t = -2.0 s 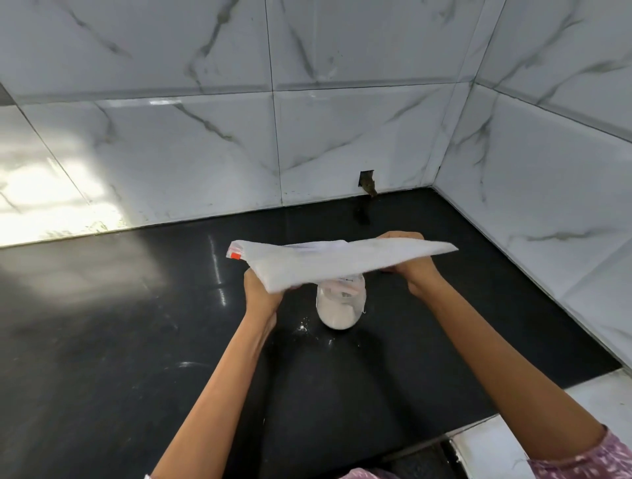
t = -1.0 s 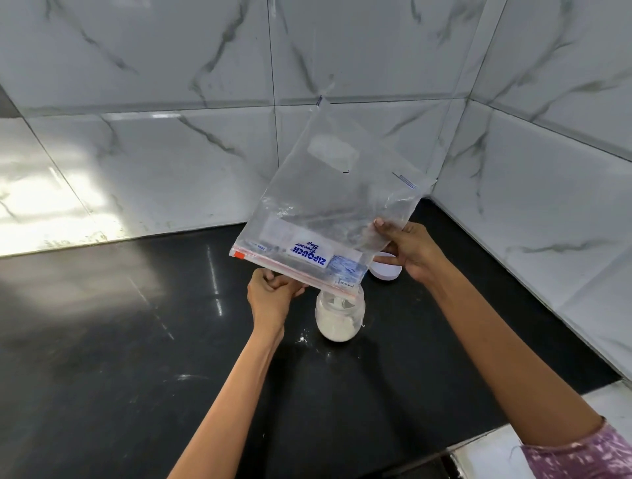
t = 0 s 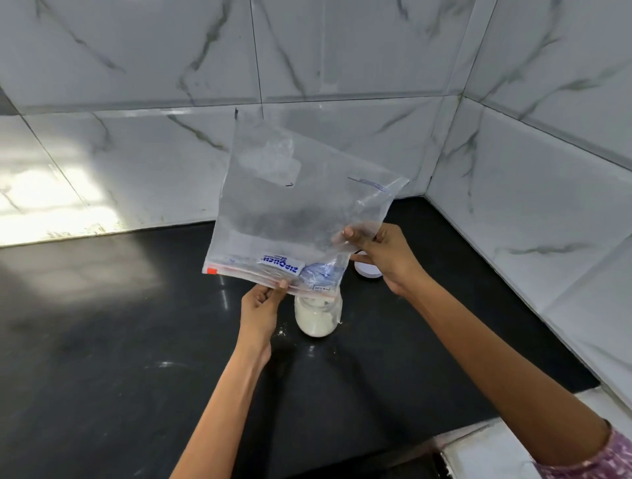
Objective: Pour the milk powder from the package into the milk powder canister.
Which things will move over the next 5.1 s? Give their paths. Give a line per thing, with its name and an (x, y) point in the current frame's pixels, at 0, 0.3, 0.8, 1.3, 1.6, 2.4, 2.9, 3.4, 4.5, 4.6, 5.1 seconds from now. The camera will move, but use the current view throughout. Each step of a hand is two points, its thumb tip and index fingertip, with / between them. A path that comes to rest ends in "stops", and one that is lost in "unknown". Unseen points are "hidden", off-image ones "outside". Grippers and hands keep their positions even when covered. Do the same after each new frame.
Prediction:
clear zip bag labeled milk powder: (294, 209) (293, 221) (275, 232) (275, 229) (271, 224) (265, 215) (265, 220) (266, 226) (259, 248) (264, 262) (282, 262)
left hand: (287, 280)/(291, 275) (290, 285)/(296, 275) (289, 289)/(291, 276) (286, 285)/(289, 273) (286, 287)/(290, 275) (283, 282)/(287, 269) (287, 291)/(291, 279) (286, 297)/(283, 294) (289, 295)/(282, 296) (288, 297)/(281, 299) unknown
right hand: (346, 228)/(341, 233) (342, 238)/(334, 242) (327, 239)/(325, 225) (327, 256)/(329, 242) (331, 261)/(329, 245) (327, 265)/(328, 258) (328, 268)/(327, 264) (332, 274)/(334, 271) (328, 273)/(331, 269) (329, 274)/(333, 274) (327, 293)/(319, 257)

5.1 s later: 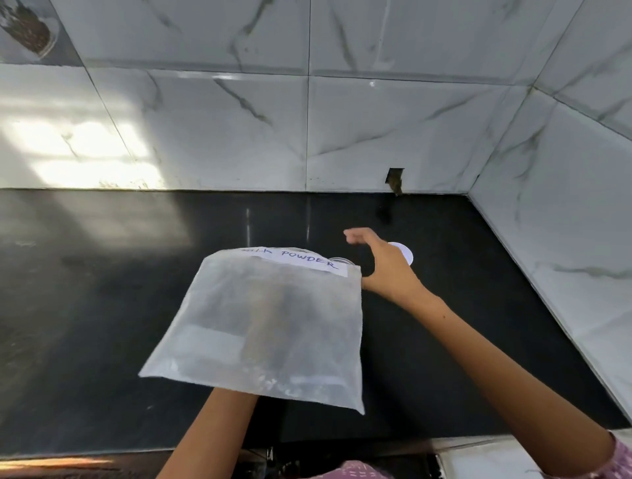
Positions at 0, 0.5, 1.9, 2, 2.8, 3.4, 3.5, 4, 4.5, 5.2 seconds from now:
clear zip bag labeled milk powder: (305, 240) (322, 243) (322, 211) (318, 213) (306, 243) (302, 217) (301, 220) (303, 236) (301, 226) (309, 205)
right hand: (345, 278)/(343, 241) (368, 229)/(362, 230) (350, 253)/(357, 232) (349, 254)/(358, 230) (340, 275)/(346, 237) (359, 245)/(358, 236) (358, 247)/(362, 237) (348, 254)/(354, 235) (351, 252)/(353, 246) (355, 261)/(356, 248)

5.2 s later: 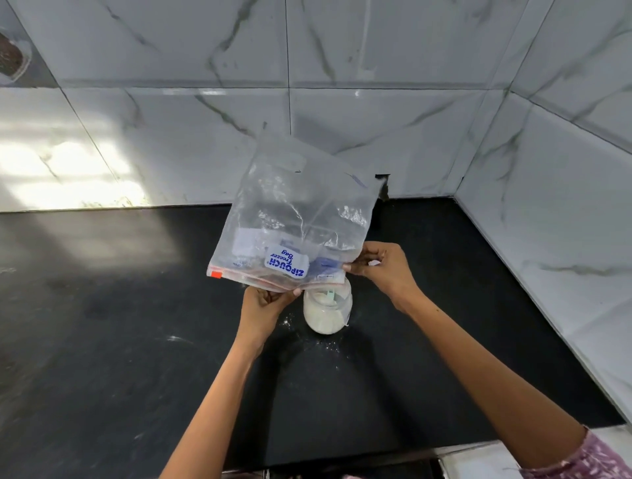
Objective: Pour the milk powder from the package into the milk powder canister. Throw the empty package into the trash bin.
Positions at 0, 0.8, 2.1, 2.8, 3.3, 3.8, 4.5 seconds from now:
clear zip bag labeled milk powder: (294, 217) (292, 222) (291, 219) (293, 234) (292, 238) (302, 224) (267, 223)
left hand: (300, 291)/(293, 270) (303, 292)/(293, 269) (312, 299)/(302, 271) (291, 265)/(287, 274) (276, 278)/(246, 265) (262, 250)/(235, 230) (196, 209)/(200, 211)
right hand: (343, 271)/(343, 258) (338, 278)/(339, 273) (322, 263)/(327, 264) (336, 258)/(340, 248) (342, 234)/(332, 222) (335, 180)/(331, 182) (321, 191)/(318, 204)

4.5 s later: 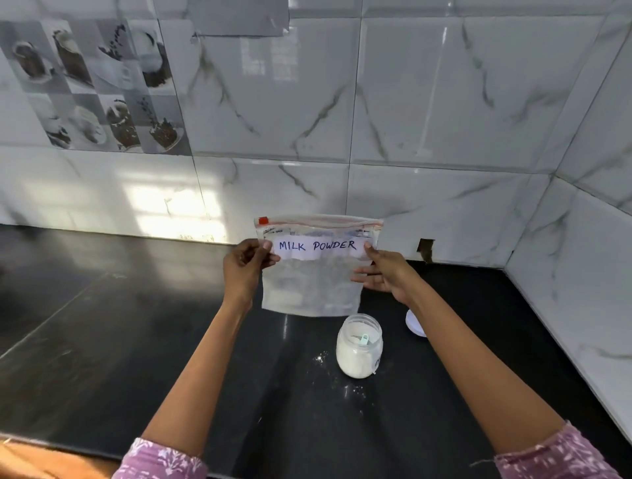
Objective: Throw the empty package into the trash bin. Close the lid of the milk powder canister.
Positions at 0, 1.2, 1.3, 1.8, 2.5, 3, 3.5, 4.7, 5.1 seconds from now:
clear zip bag labeled milk powder: (316, 265) outside outside outside outside outside hidden hidden hidden
clear milk powder canister: (359, 346) (359, 346) (359, 346) (359, 346) (359, 346) (359, 346) (359, 346) (368, 331) (369, 328)
left hand: (266, 244)/(269, 245) outside outside outside outside outside (268, 378)/(274, 380) (379, 342)/(363, 309) (382, 337)/(367, 306)
right hand: (363, 242)/(360, 254) outside outside outside outside outside (345, 389)/(338, 381) (413, 332)/(419, 324) (403, 328)/(416, 332)

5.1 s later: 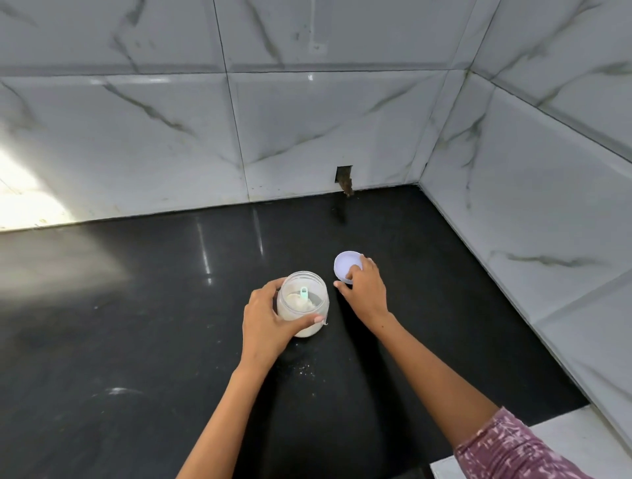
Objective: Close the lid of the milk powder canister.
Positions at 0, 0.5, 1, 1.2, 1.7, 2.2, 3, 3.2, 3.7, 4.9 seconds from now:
round lavender canister lid: (350, 267) (328, 264) (308, 266) (308, 260) (302, 290) (302, 291) (297, 293) (294, 289) (296, 290) (304, 289)
right hand: (337, 282)/(351, 279) (329, 255)/(326, 258) (296, 269)/(293, 241) (293, 278)/(310, 244) (295, 316)/(298, 290) (299, 316)/(283, 288) (294, 312)/(274, 280) (280, 310)/(292, 266) (287, 310)/(282, 279) (276, 282)/(328, 277)

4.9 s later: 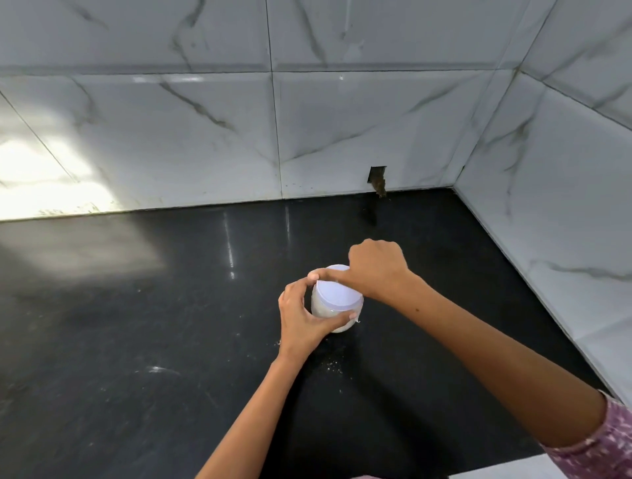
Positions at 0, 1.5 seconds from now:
clear milk powder canister: (337, 306) (317, 273)
round lavender canister lid: (338, 285) (321, 249)
left hand: (354, 315)/(324, 279) (312, 283)/(282, 246)
right hand: (312, 276)/(363, 275) (302, 250)/(338, 236)

